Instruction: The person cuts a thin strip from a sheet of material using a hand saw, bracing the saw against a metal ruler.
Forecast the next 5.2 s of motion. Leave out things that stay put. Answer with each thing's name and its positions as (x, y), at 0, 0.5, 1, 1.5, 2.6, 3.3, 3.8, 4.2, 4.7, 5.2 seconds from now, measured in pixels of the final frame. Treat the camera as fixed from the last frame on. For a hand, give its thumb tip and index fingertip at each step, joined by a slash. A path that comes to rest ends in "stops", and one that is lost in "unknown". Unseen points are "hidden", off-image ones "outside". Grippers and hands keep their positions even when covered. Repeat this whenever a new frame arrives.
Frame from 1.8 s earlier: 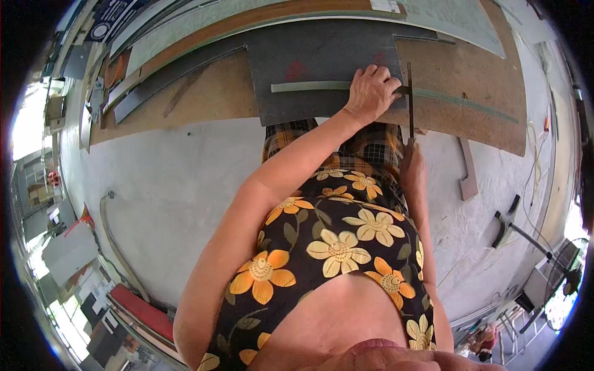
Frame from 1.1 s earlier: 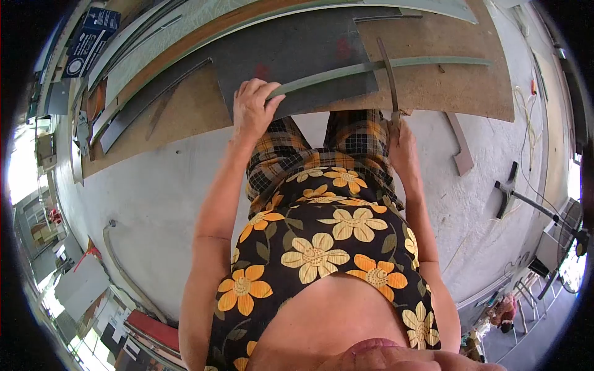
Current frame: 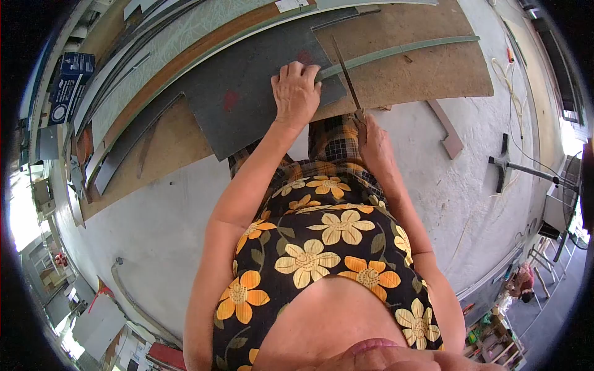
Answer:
long thin green strip: (369, 58) (369, 58) (368, 60) (371, 58) (369, 59) (384, 58) (384, 58) (384, 57) (381, 59) (379, 59)
narrow hand saw with wooden handle: (352, 88) (353, 91) (350, 76) (349, 77) (340, 56) (353, 90) (353, 93) (344, 74) (341, 74) (342, 59)
left hand: (320, 83)/(316, 70) (324, 81)/(324, 69) (334, 79)/(331, 68) stops
right hand: (360, 128)/(364, 123) (363, 130)/(366, 128) (366, 116)/(367, 110) (363, 113)/(365, 110) (359, 99)/(358, 92) (366, 127)/(366, 118) (367, 125)/(366, 119) (355, 103)/(357, 97) (354, 100)/(354, 94) (356, 97)/(357, 93)

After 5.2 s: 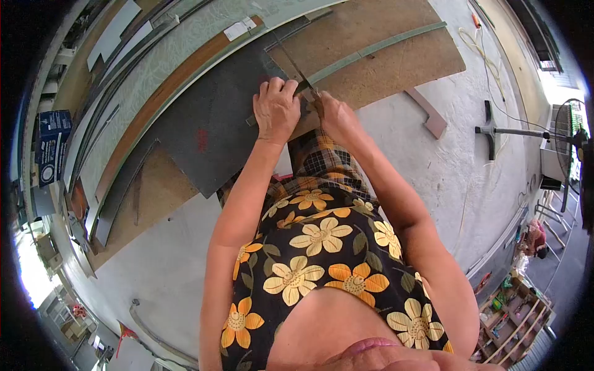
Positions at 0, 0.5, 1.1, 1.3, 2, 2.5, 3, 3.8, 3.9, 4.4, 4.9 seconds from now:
narrow hand saw with wooden handle: (301, 73) (300, 73) (306, 79) (324, 104) (304, 75) (303, 75) (305, 76) (321, 98) (323, 102) stops
right hand: (322, 108)/(322, 103) (324, 109)/(322, 100) (327, 113)/(325, 106) (344, 141)/(344, 136) (326, 108)/(324, 100) (324, 107)/(325, 102) (325, 108)/(325, 103) (340, 136)/(338, 129) (342, 139)/(340, 132) stops

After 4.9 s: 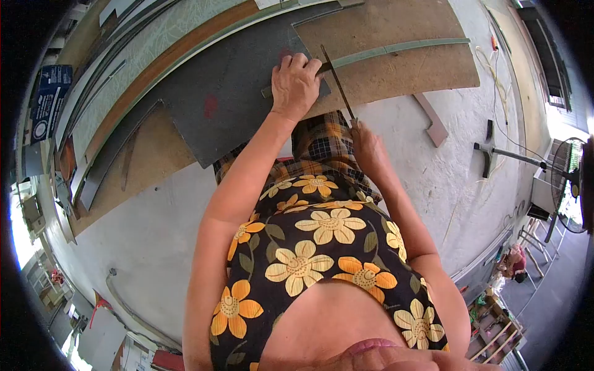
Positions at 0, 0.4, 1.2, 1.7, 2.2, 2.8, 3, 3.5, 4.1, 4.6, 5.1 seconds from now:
long thin green strip: (355, 57) (357, 57) (356, 56) (358, 56) (366, 55) (365, 56) (366, 57) (368, 57) (366, 56) (363, 56) (359, 56)
narrow hand saw with wooden handle: (342, 91) (333, 70) (335, 77) (337, 84) (338, 88) (328, 69) (334, 81) (330, 74) (356, 84) (337, 83) (332, 80)
right hand: (354, 129)/(353, 124) (349, 107)/(348, 102) (348, 112)/(348, 106) (350, 120)/(349, 113) (352, 119)/(352, 115) (342, 94)/(341, 91) (345, 103)/(344, 99) (342, 97)/(341, 96) (365, 133)/(367, 128) (352, 123)/(356, 120) (347, 120)/(350, 114)

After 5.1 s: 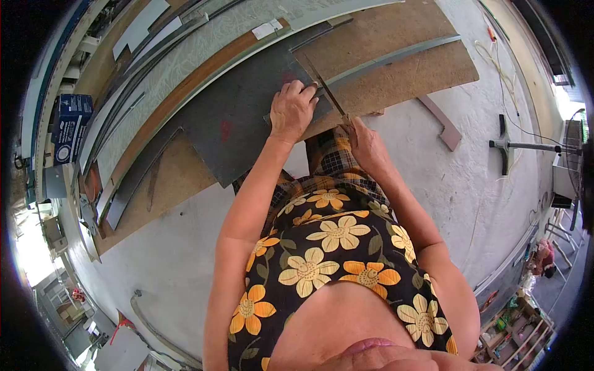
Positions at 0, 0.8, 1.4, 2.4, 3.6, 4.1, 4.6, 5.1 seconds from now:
narrow hand saw with wooden handle: (332, 96) (337, 101) (339, 108) (323, 80) (333, 97) (335, 99) (330, 90) (330, 92)
right hand: (350, 133)/(354, 127) (354, 137)/(357, 134) (358, 145)/(361, 142) (343, 119)/(342, 108) (346, 135)/(348, 128) (351, 135)/(351, 128) (345, 125)/(345, 117) (343, 127)/(344, 119)

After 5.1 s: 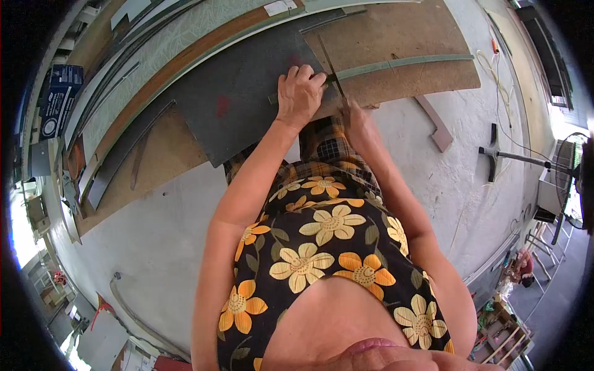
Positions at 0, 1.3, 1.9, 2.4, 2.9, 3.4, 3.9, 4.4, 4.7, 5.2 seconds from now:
narrow hand saw with wooden handle: (336, 79) (345, 93) (343, 95) (342, 94) (340, 91) (342, 92) (338, 89) (360, 104) (362, 100) (346, 93)
left hand: (321, 87)/(322, 77) (322, 86)/(323, 75) (321, 86)/(322, 77) (321, 86)/(322, 77) (321, 86)/(322, 77) (321, 86)/(321, 78) (321, 86)/(321, 78) (321, 85)/(316, 73) stops
right hand: (345, 115)/(346, 107) (359, 133)/(359, 130) (356, 136)/(357, 136) (351, 131)/(352, 127) (349, 127)/(351, 123) (353, 129)/(353, 128) (347, 124)/(350, 116) (369, 150)/(369, 149) (369, 142)/(368, 142) (356, 131)/(356, 133)

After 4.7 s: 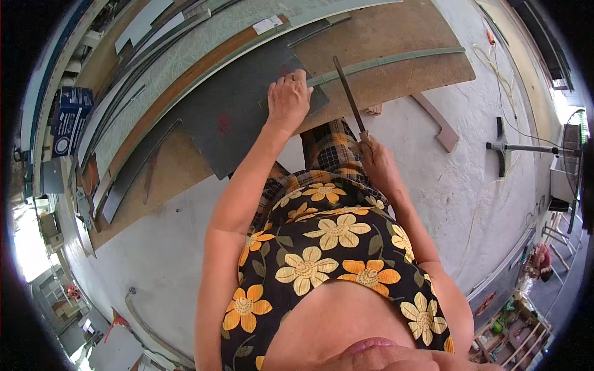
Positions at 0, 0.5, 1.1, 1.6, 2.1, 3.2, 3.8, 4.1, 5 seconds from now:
narrow hand saw with wooden handle: (354, 105) (337, 100) (331, 95) (334, 97) (328, 97) (334, 99) (334, 99) (325, 78) (332, 100)
left hand: (309, 91)/(300, 81) (309, 94)/(305, 83) (316, 92)/(313, 83) (313, 94)/(311, 83) (316, 94)/(312, 85) (321, 90)/(314, 82) (321, 94)/(317, 84) (319, 95)/(318, 85) (317, 92)/(317, 94)
right hand: (364, 144)/(364, 146) (350, 135)/(352, 137) (343, 131)/(346, 131) (346, 133)/(348, 132) (343, 134)/(345, 135) (345, 134)/(348, 134) (343, 135)/(348, 134) (339, 115)/(341, 111) (347, 136)/(350, 135)

